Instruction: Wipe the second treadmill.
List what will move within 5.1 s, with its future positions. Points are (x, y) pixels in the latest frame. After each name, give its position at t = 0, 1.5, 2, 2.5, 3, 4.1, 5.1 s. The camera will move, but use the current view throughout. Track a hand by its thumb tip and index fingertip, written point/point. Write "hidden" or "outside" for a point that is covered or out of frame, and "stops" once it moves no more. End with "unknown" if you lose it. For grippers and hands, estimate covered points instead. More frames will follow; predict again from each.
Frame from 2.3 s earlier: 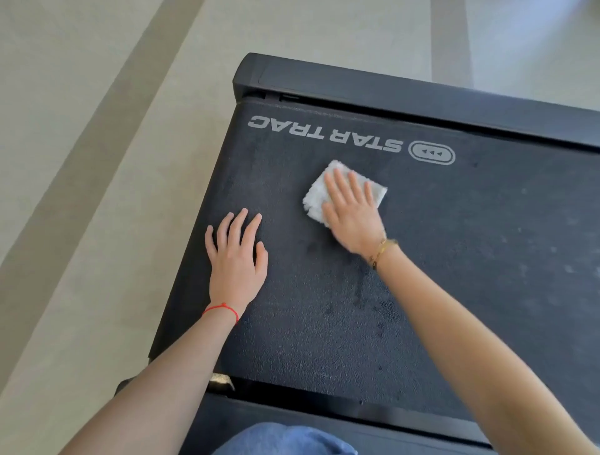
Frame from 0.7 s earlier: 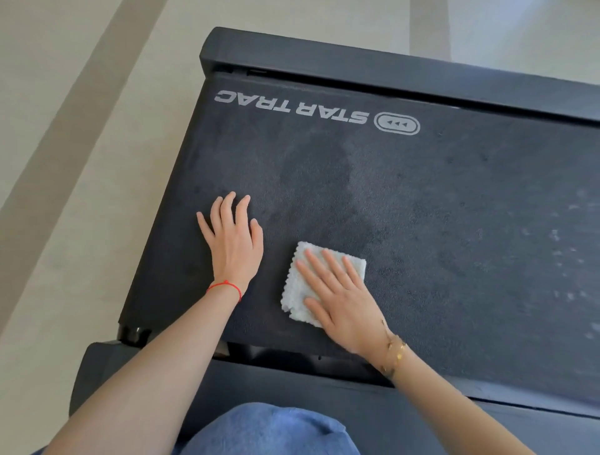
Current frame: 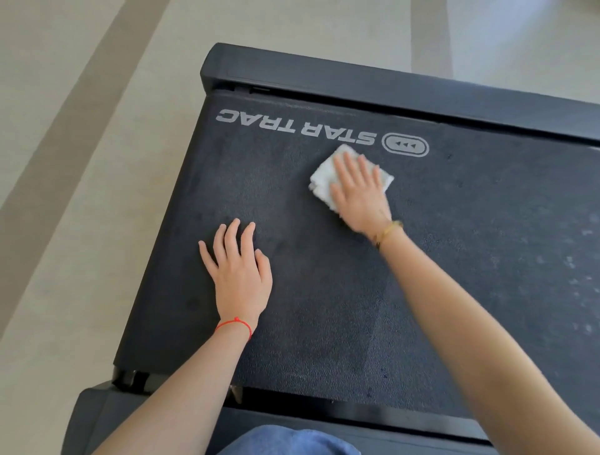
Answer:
white cleaning cloth: (350, 179) (309, 120) (268, 129) (304, 214) (360, 172) (362, 174) (347, 215)
right hand: (337, 184)/(341, 157) (291, 120)/(300, 99) (255, 130)/(255, 106) (292, 228)/(286, 199) (342, 177)/(351, 152) (347, 178)/(351, 152) (332, 226)/(334, 197)

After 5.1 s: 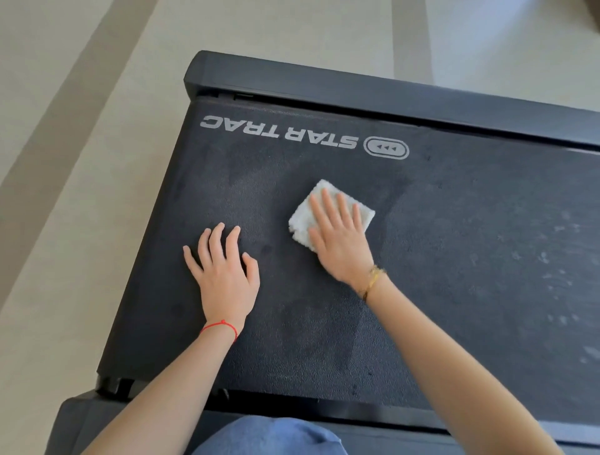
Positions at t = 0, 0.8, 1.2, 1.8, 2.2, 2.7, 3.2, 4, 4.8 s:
white cleaning cloth: (330, 217) (337, 319) (379, 262) (358, 335) (389, 315) (416, 218) (401, 233) (412, 153) (415, 253)
left hand: (240, 255)/(232, 233) (240, 259)/(238, 237) (251, 273)/(248, 246) (282, 297)/(286, 267) (282, 297)/(284, 268) (323, 262)/(320, 236) (330, 257)/(321, 232) stops
right hand: (315, 227)/(317, 199) (323, 334)/(319, 297) (366, 269)/(366, 239) (342, 348)/(345, 308) (369, 323)/(380, 288) (402, 220)/(411, 193) (390, 247)/(381, 215) (396, 159)/(399, 133) (407, 268)/(398, 238)

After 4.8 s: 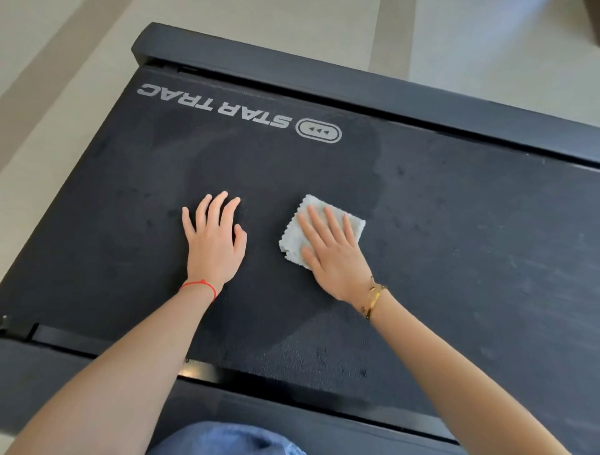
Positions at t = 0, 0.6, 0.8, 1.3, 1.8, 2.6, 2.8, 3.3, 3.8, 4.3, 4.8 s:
white cleaning cloth: (321, 233) (358, 245) (305, 316) (375, 238) (411, 163) (347, 150) (416, 143) (386, 197) (375, 247) (361, 255) (389, 284)
left hand: (233, 226)/(231, 202) (232, 227)/(231, 203) (232, 228)/(231, 203) (278, 219)/(277, 194) (308, 217)/(309, 193) (308, 217)/(306, 192) (309, 216)/(307, 192) (307, 217)/(307, 191) (303, 222)/(302, 200) (296, 252)/(296, 223) (289, 254)/(290, 230)
right hand: (309, 246)/(307, 216) (341, 252)/(347, 222) (293, 333)/(286, 295) (354, 245)/(366, 217) (392, 164)/(404, 144) (337, 155)/(334, 132) (401, 140)/(408, 122) (380, 205)/(376, 179) (365, 258)/(359, 229) (348, 266)/(347, 235) (371, 292)/(378, 260)

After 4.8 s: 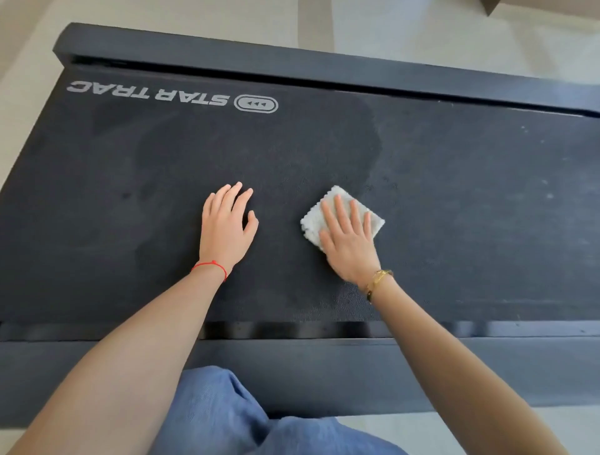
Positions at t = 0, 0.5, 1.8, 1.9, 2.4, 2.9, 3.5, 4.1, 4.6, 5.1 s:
white cleaning cloth: (341, 220) (347, 267) (385, 219) (380, 186) (405, 154) (404, 133) (394, 108) (380, 127) (365, 157) (396, 186)
left hand: (247, 211)/(245, 191) (247, 211)/(244, 191) (267, 201)/(256, 184) (283, 195)/(273, 173) (314, 186)/(303, 164) (313, 186)/(302, 163) (314, 185)/(302, 164) (312, 188)/(301, 164) (313, 187)/(302, 166) (318, 194)/(306, 173)
right hand: (327, 230)/(328, 203) (337, 279)/(329, 249) (377, 225)/(370, 199) (369, 191)/(366, 168) (396, 158)/(391, 138) (395, 139)/(389, 120) (383, 110)/(382, 91) (373, 133)/(366, 112) (361, 167)/(349, 147) (389, 196)/(378, 173)

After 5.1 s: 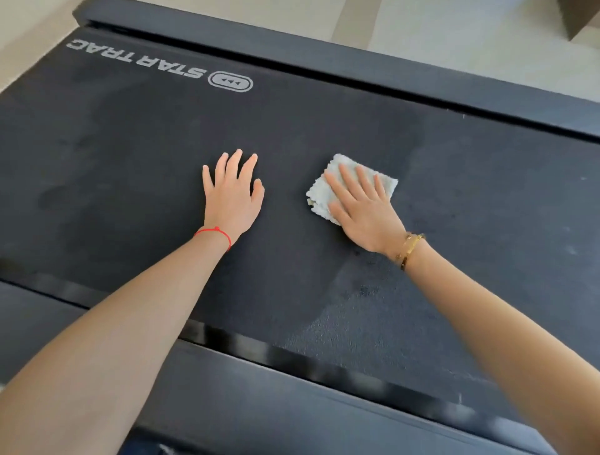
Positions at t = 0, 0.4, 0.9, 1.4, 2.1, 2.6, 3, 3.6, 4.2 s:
white cleaning cloth: (350, 190) (332, 278) (325, 314) (343, 292) (358, 294) (397, 242) (463, 160) (461, 124) (460, 126)
left hand: (255, 180)/(250, 156) (251, 219)/(250, 192) (258, 229)/(261, 197) (270, 225)/(265, 194) (276, 221)/(273, 193) (327, 201)/(326, 173) (333, 194)/(330, 169) stops
right hand: (337, 200)/(332, 172) (327, 288)/(311, 253) (315, 328)/(299, 290) (331, 303)/(322, 266) (347, 302)/(340, 264) (385, 250)/(378, 217) (445, 159)/(453, 138) (444, 122)/(451, 104) (445, 124)/(449, 106)

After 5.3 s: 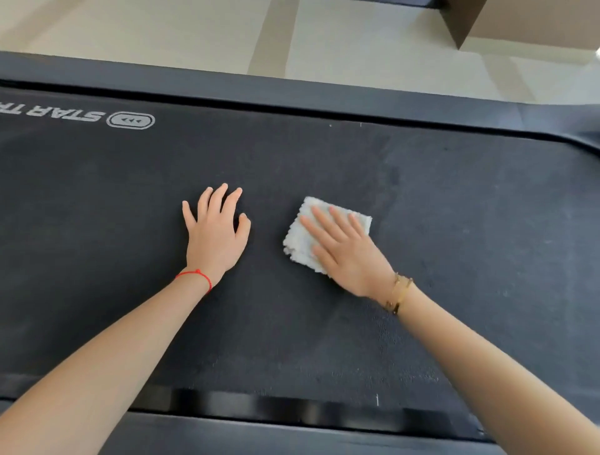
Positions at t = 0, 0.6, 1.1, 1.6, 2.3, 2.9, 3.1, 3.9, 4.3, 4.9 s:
white cleaning cloth: (325, 235) (335, 311) (326, 336) (345, 326) (387, 321) (382, 231) (429, 185) (364, 156) (426, 143) (342, 171)
left hand: (239, 215)/(235, 191) (238, 216)/(233, 191) (236, 221)/(233, 198) (254, 229)/(255, 209) (320, 231)/(320, 206) (312, 233)/(309, 210) stops
right hand: (319, 243)/(309, 214) (330, 321)/(318, 282) (320, 349)/(304, 308) (335, 340)/(327, 298) (373, 335)/(362, 294) (373, 241)/(363, 212) (417, 189)/(416, 166) (355, 163)/(351, 140) (411, 144)/(413, 124) (338, 178)/(324, 155)

